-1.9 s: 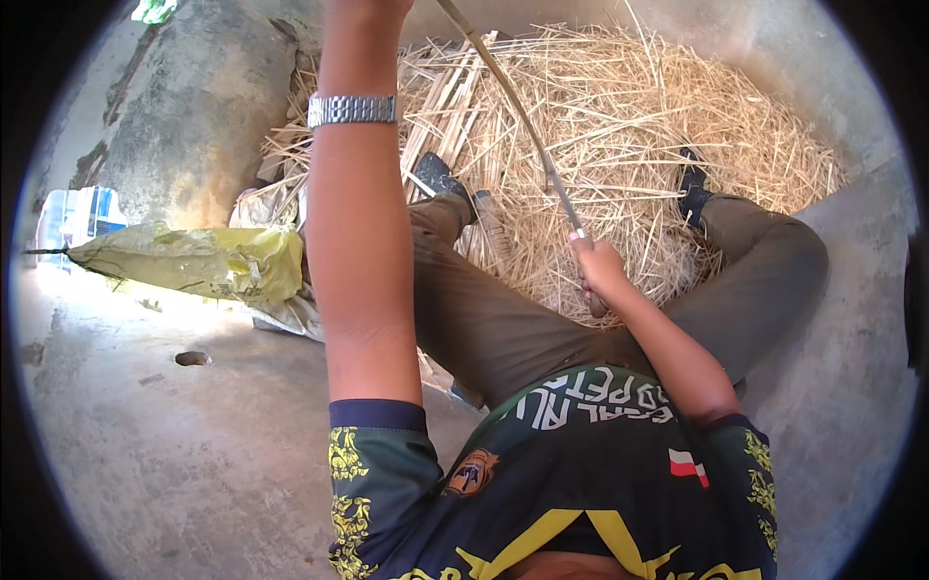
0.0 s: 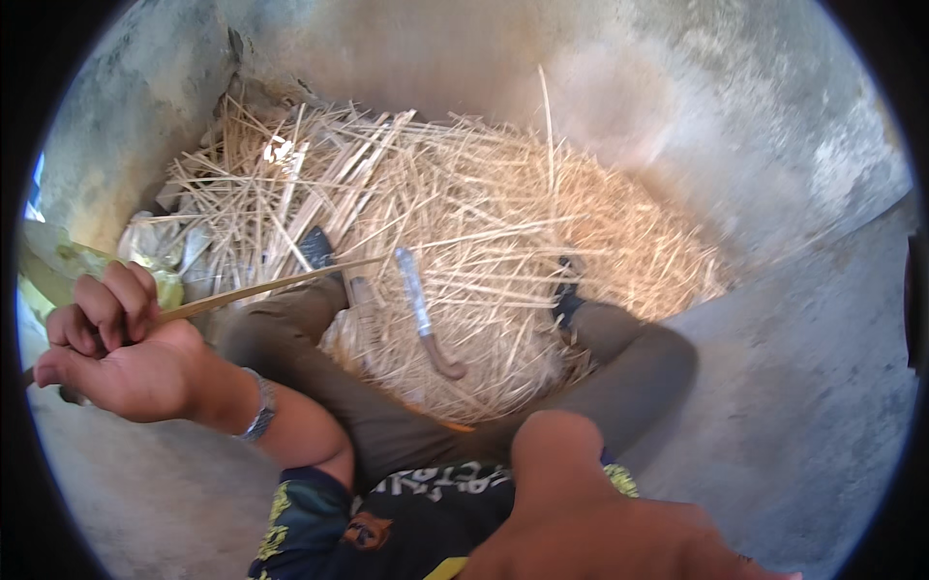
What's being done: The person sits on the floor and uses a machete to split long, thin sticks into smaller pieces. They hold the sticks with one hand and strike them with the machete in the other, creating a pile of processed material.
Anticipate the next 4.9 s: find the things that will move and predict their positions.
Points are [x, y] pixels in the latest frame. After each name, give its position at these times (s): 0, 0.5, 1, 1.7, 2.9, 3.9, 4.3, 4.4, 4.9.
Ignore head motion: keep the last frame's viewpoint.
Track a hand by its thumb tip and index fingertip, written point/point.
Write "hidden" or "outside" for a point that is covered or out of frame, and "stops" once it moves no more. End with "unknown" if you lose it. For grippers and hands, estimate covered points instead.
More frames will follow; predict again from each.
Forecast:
machete with curved wooden handle: [421, 313] [421, 313] [421, 313] [421, 313] [424, 309] [393, 272] [389, 289] [393, 292] [434, 257]
long thin bamboo strip: [196, 307] [200, 305] [209, 286] [267, 240] [212, 197] [240, 128] [242, 128] [236, 126] [217, 175]
right hand: outside outside/[325, 560] [477, 460]/[528, 335] [548, 322]/[618, 296] [427, 333]/[442, 338] [413, 361]/[431, 379] [408, 369]/[424, 386] [410, 369]/[426, 386] [427, 367]/[440, 385]

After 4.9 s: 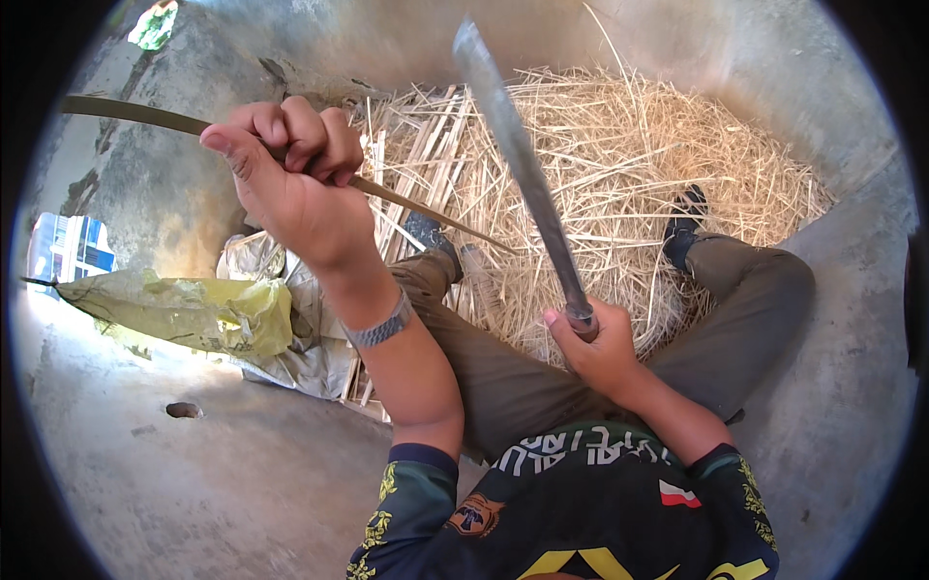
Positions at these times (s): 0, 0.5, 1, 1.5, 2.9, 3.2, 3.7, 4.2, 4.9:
machete with curved wooden handle: [540, 200] [577, 192] [547, 194] [574, 181] [471, 235] [517, 251] [544, 281] [463, 241] [541, 198]
long thin bamboo strip: [290, 154] [312, 147] [295, 154] [318, 141] [301, 168] [331, 150] [374, 151] [359, 178] [323, 302]
left hand: [197, 140]/[283, 132] [221, 136]/[306, 146] [208, 146]/[283, 146] [219, 133]/[300, 132] [199, 157]/[273, 144] [213, 139]/[297, 129] [230, 121]/[325, 113] [208, 160]/[292, 159] [111, 496]/[160, 471]
right hand: [550, 315]/[565, 334] [565, 300]/[577, 320] [554, 318]/[565, 333] [556, 305]/[564, 323] [514, 301]/[529, 312] [532, 303]/[542, 315] [552, 310]/[556, 316] [502, 303]/[512, 306] [545, 264]/[546, 267]

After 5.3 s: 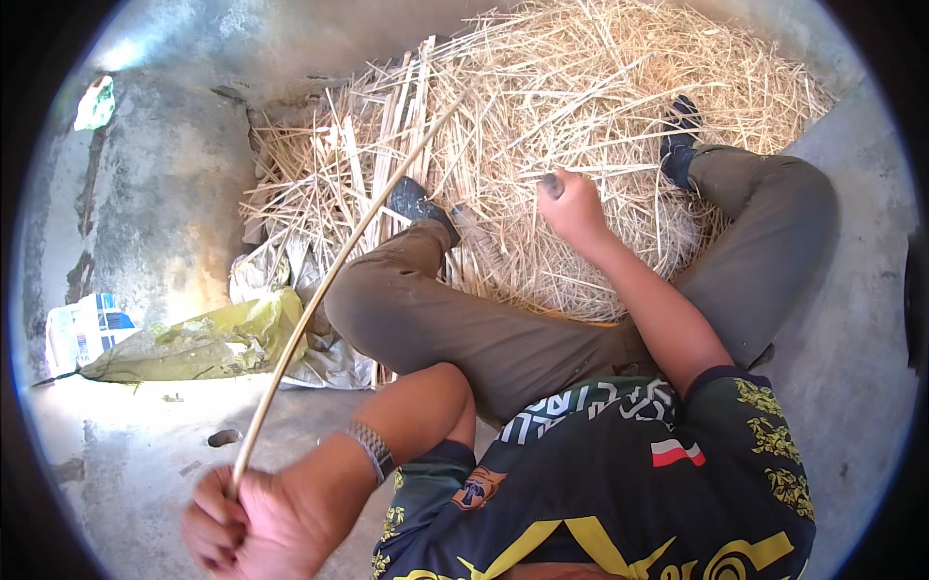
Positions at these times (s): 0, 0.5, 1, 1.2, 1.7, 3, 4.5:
machete with curved wooden handle: [537, 180] [507, 173] [533, 132] [484, 197] [404, 160] [452, 115] [564, 66]
long thin bamboo strip: [312, 304] [290, 287] [227, 259] [229, 251] [232, 293] [312, 286] [317, 221]
left hand: outside/[221, 562] [191, 563]/[209, 525] [166, 366]/[215, 285] [180, 336]/[241, 253] [188, 454]/[222, 342] outside/[283, 536] [153, 511]/[178, 476]
right hand: [544, 194]/[545, 195] [532, 195]/[538, 205] [536, 176]/[541, 180] [485, 211]/[495, 212] [495, 213]/[506, 223] [521, 194]/[527, 202] [568, 134]/[575, 149]

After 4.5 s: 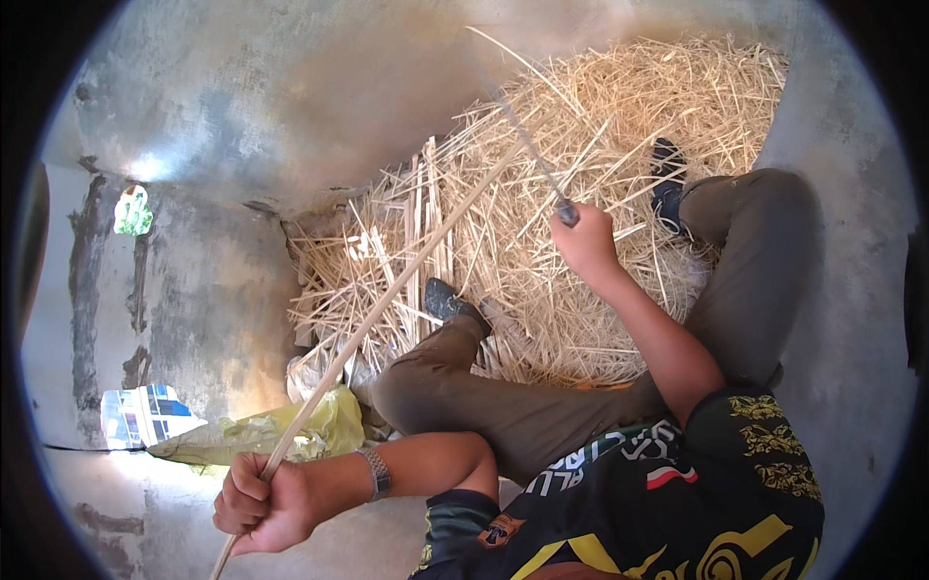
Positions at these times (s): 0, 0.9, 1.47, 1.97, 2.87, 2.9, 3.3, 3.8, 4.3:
machete with curved wooden handle: [537, 159] [517, 193] [550, 165] [528, 206] [502, 168] [497, 171] [582, 180] [587, 25] [473, 23]
long thin bamboo strip: [356, 338] [331, 373] [324, 415] [331, 387] [337, 431] [312, 413] [305, 339] [505, 215] [505, 225]
left hand: [222, 551]/[251, 524] [225, 533]/[253, 493] [230, 555]/[256, 530] [236, 576]/[265, 545] [250, 573]/[276, 564] [250, 577]/[274, 561] [214, 468]/[254, 454] [498, 388]/[522, 362] [484, 203]/[507, 211]
right hand: [555, 222]/[563, 234] [549, 255]/[550, 258] [567, 232]/[566, 242] [551, 246]/[552, 245] [552, 227]/[561, 242] [547, 231]/[556, 245] [561, 176]/[542, 207] [535, 43]/[563, 57] [451, 29]/[496, 48]

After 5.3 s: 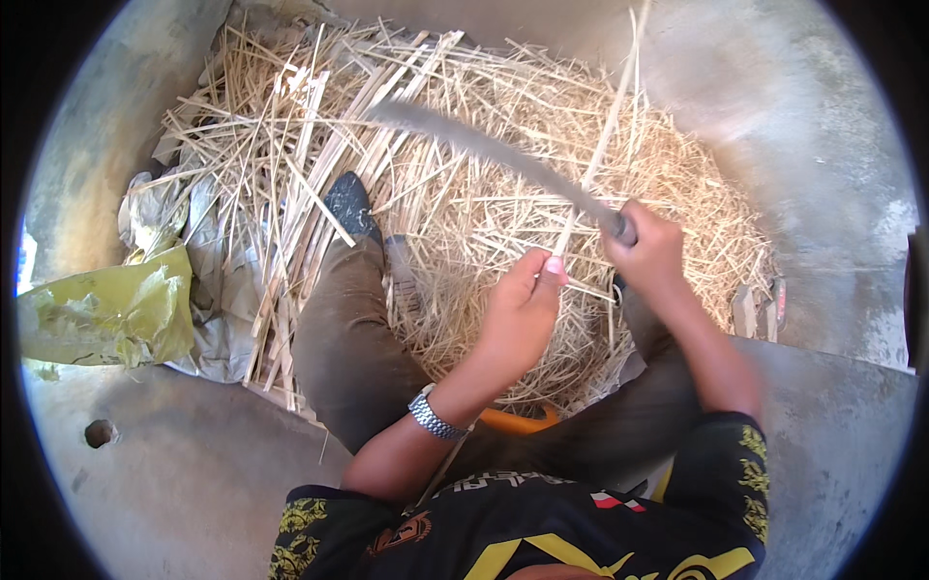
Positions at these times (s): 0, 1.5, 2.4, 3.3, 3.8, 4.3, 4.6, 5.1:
machete with curved wooden handle: [523, 164] [651, 99] [700, 137] [710, 106] [747, 115] [710, 115] [759, 126] [655, 150]
long thin bamboo strip: [557, 254] [619, 275] [665, 303] [643, 321] [661, 323] [635, 301] [648, 330] [617, 321]
left hand: [559, 269]/[564, 286] [611, 326]/[593, 330] [612, 405]/[584, 411] [610, 397]/[588, 401] [607, 424]/[579, 419] [598, 399]/[568, 395] [593, 414]/[570, 406] [581, 406]/[555, 398]
right hand: [614, 212]/[631, 224] [700, 150]/[707, 151] [756, 158]/[754, 166] [738, 173]/[740, 181] [746, 165]/[743, 174] [731, 164]/[729, 172] [743, 171]/[740, 175] [716, 184]/[721, 188]

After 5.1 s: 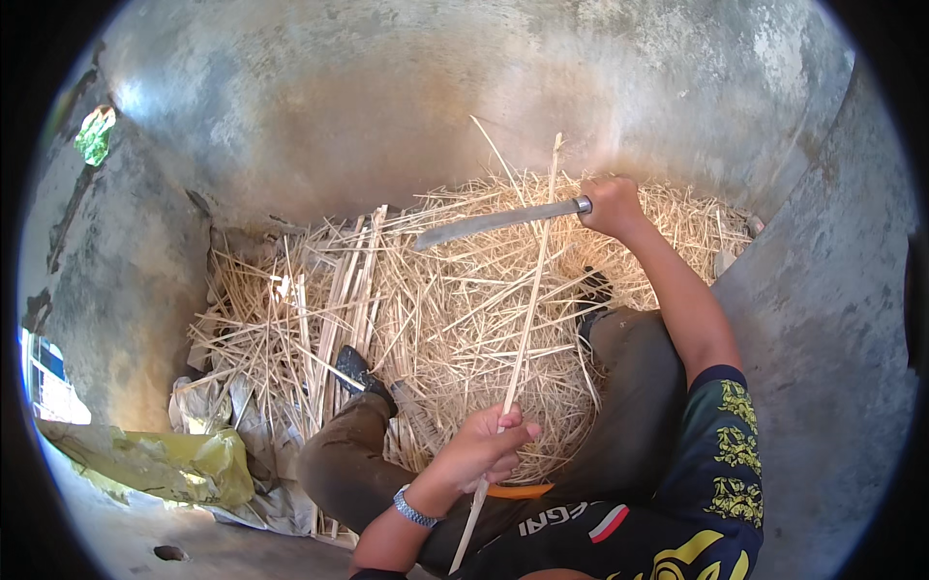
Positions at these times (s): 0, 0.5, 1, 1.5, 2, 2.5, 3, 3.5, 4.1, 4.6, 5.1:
machete with curved wooden handle: [523, 215] [581, 153] [591, 156] [505, 273] [521, 223] [575, 173] [561, 166] [650, 173] [631, 107] [392, 277] [403, 256]
long thin bamboo strip: [523, 348] [522, 343] [541, 329] [519, 354] [520, 365] [510, 357] [512, 352] [546, 291] [471, 329] [413, 320] [399, 329]
left hand: [536, 427]/[505, 428] [528, 436]/[498, 443] [528, 444]/[504, 457] [523, 440]/[505, 453] [518, 442]/[502, 455] [504, 450]/[491, 457] [506, 446]/[491, 458] [515, 493]/[489, 497] [462, 376]/[474, 410] [419, 298]/[435, 317] [405, 330]/[409, 344]
right hand: [583, 200]/[589, 199] [632, 189]/[643, 196] [617, 181]/[625, 185] [576, 219]/[585, 224] [584, 217]/[588, 215] [602, 203]/[609, 205] [606, 209]/[613, 214] [646, 200]/[651, 207] [615, 161]/[618, 171] [465, 236]/[477, 234] [477, 233]/[487, 230]

